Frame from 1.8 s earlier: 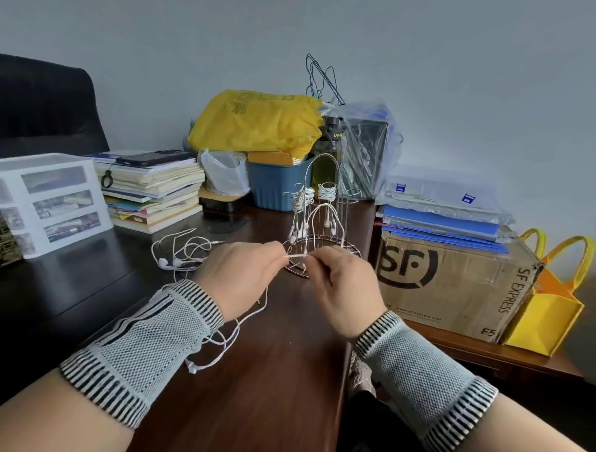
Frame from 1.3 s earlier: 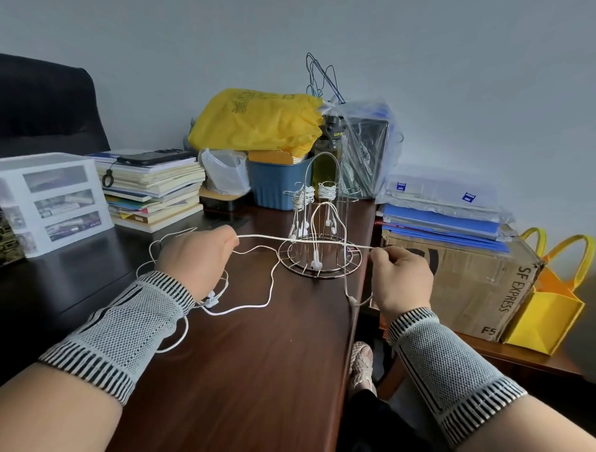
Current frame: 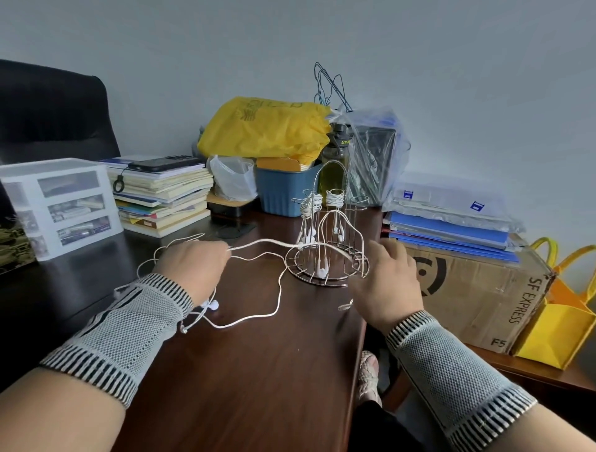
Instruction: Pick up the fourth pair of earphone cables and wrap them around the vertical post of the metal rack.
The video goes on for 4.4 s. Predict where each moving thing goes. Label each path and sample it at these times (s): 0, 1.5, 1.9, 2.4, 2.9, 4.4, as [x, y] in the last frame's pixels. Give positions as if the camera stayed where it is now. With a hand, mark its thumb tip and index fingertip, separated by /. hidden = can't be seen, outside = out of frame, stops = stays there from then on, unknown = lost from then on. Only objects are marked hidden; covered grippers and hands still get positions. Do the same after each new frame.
white wired earphones: [312, 244] [299, 261] [337, 248] [345, 238] [350, 242] [331, 243]
left hand: [218, 249]/[214, 263] [283, 255]/[273, 268] [231, 242]/[221, 259] [315, 223]/[308, 214] [330, 225]/[332, 228] [333, 232]/[336, 227]
right hand: [353, 272]/[364, 247] [307, 257]/[308, 269] [359, 250]/[351, 260] [385, 240]/[389, 267] [414, 237]/[412, 250] [356, 250]/[351, 260]

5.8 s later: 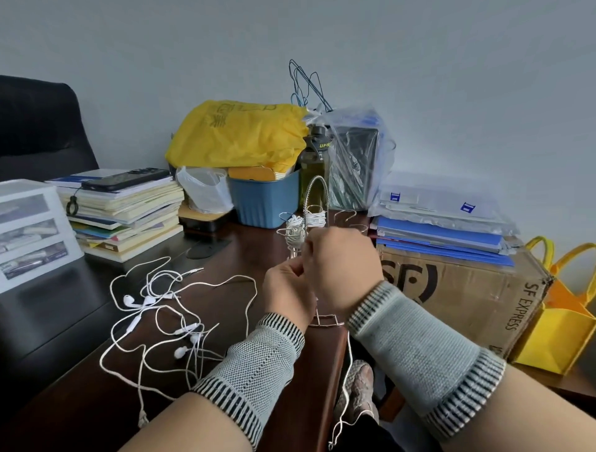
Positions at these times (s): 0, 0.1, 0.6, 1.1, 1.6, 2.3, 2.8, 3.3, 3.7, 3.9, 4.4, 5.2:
white wired earphones: [349, 349] [327, 239] [331, 244] [332, 243] [334, 243] [335, 245] [337, 247] [339, 246] [377, 289] [367, 302] [345, 352] [335, 249]
metal wire rack: [317, 247] [318, 247] [323, 256] [324, 256] [324, 256] [326, 259] [329, 260] stops
right hand: [304, 236]/[306, 248] [305, 248]/[306, 257] [333, 248]/[329, 260] [334, 243]/[328, 266] [327, 247]/[340, 269] [337, 249]/[333, 252] [359, 258]/[356, 265] [345, 222]/[353, 241] [325, 230]/[333, 239] [322, 238]/[331, 247] [326, 256]/[317, 236] [377, 275]/[361, 264]

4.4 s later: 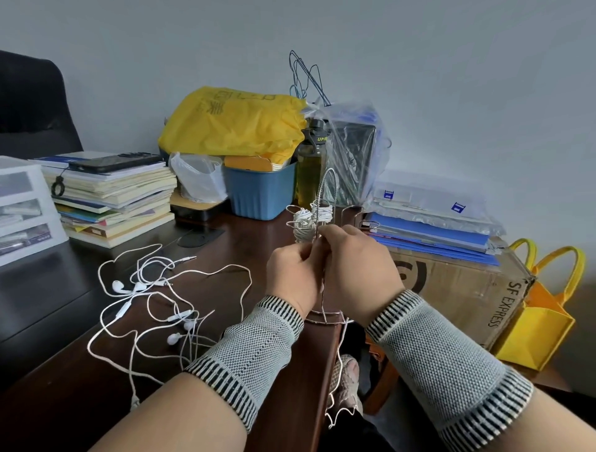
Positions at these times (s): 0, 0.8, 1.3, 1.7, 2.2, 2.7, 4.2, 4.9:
white wired earphones: [342, 340] [334, 239] [340, 241] [345, 241] [336, 238] [334, 239] [335, 240] [360, 316]
left hand: [323, 234]/[332, 270] [329, 251]/[330, 258] [369, 262]/[352, 274] [347, 257]/[351, 270] [317, 222]/[307, 259] [341, 269]/[335, 289] [336, 244]/[338, 272] [320, 267]/[328, 282]
right hand: [326, 245]/[317, 225] [375, 267]/[360, 255] [359, 259]/[358, 255] [362, 246]/[362, 252] [348, 225]/[348, 248] [347, 254]/[347, 259] [377, 277]/[383, 286] [316, 231]/[314, 233]

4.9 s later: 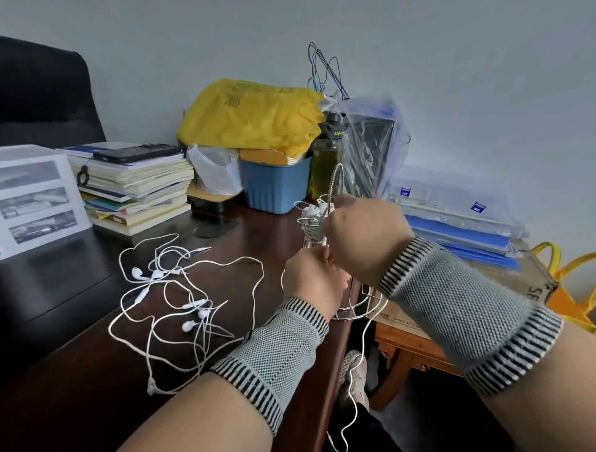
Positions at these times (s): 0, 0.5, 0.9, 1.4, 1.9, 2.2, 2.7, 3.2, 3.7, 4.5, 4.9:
white wired earphones: [371, 315] [348, 239] [348, 238] [350, 239] [367, 330] [349, 239] [349, 237] [347, 238] [351, 238] [349, 238] [346, 240]
left hand: [332, 264]/[340, 279] [349, 247]/[351, 269] [349, 244]/[353, 267] [353, 241]/[350, 271] [331, 261]/[336, 281] [351, 247]/[349, 271] [344, 240]/[351, 265] [341, 250]/[352, 263] [350, 240]/[352, 269] [346, 245]/[349, 272] [332, 244]/[334, 271]
right hand: [330, 227]/[328, 229] [365, 258]/[359, 259] [380, 256]/[385, 267] [355, 208]/[360, 218] [330, 243]/[335, 248] [368, 253]/[365, 258] [380, 253]/[378, 249] [397, 247]/[397, 259] [386, 211]/[389, 228] [367, 252]/[366, 256] [371, 255]/[362, 257]

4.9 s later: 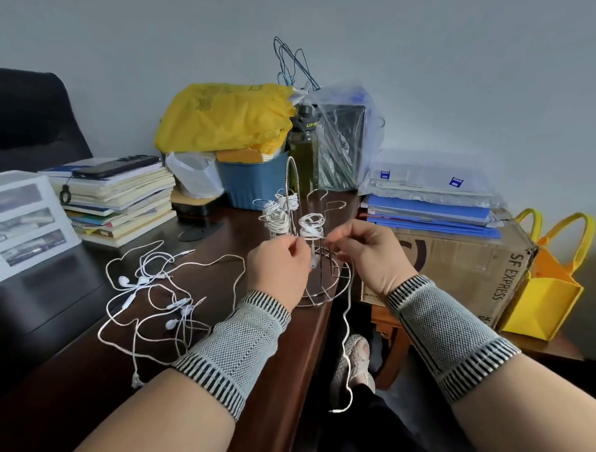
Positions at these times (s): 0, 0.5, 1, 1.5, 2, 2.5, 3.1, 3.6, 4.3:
left hand: [299, 233]/[305, 258] [295, 244]/[302, 248] [355, 267]/[346, 285] [307, 193]/[292, 224] [300, 236]/[283, 261] [293, 233]/[285, 257] [312, 246]/[304, 263] [320, 243]/[310, 261] [307, 200]/[310, 222]
right hand: [338, 239]/[327, 242] [345, 256]/[321, 246] [327, 242]/[322, 236] [331, 225]/[328, 231] [332, 221]/[333, 236] [322, 232]/[328, 231] [323, 240]/[323, 236] [311, 247]/[311, 235] [324, 227]/[328, 236]

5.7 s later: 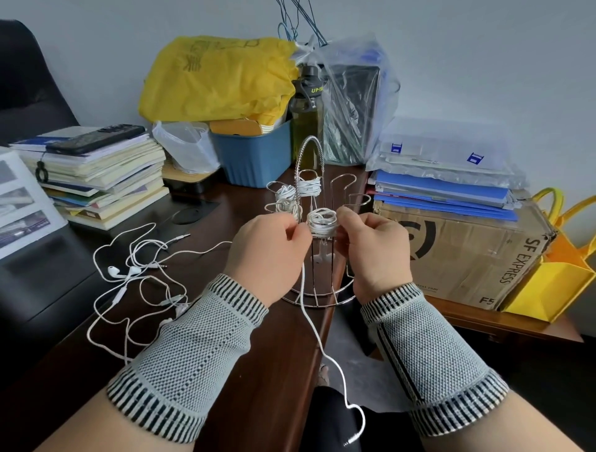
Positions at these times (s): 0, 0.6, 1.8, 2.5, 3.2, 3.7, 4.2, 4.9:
white wired earphones: [322, 224] [321, 222] [316, 221] [319, 221] [319, 220] [316, 223] [303, 221] [302, 223]
metal wire rack: [314, 229] [314, 229] [312, 227] [314, 227] [310, 227] [299, 231] [292, 229] [292, 229]
left hand: [302, 216]/[292, 246] [306, 230]/[296, 260] [304, 241]/[306, 252] [306, 242]/[287, 267] [294, 249]/[300, 250] [302, 215]/[305, 245] [283, 201]/[277, 242] [279, 220]/[268, 253]
right hand: [338, 209]/[337, 232] [331, 224]/[328, 222] [323, 225]/[321, 223] [318, 228]/[322, 224] [311, 243]/[316, 236] [331, 219]/[323, 232] [321, 209]/[310, 231] [313, 203]/[309, 227]

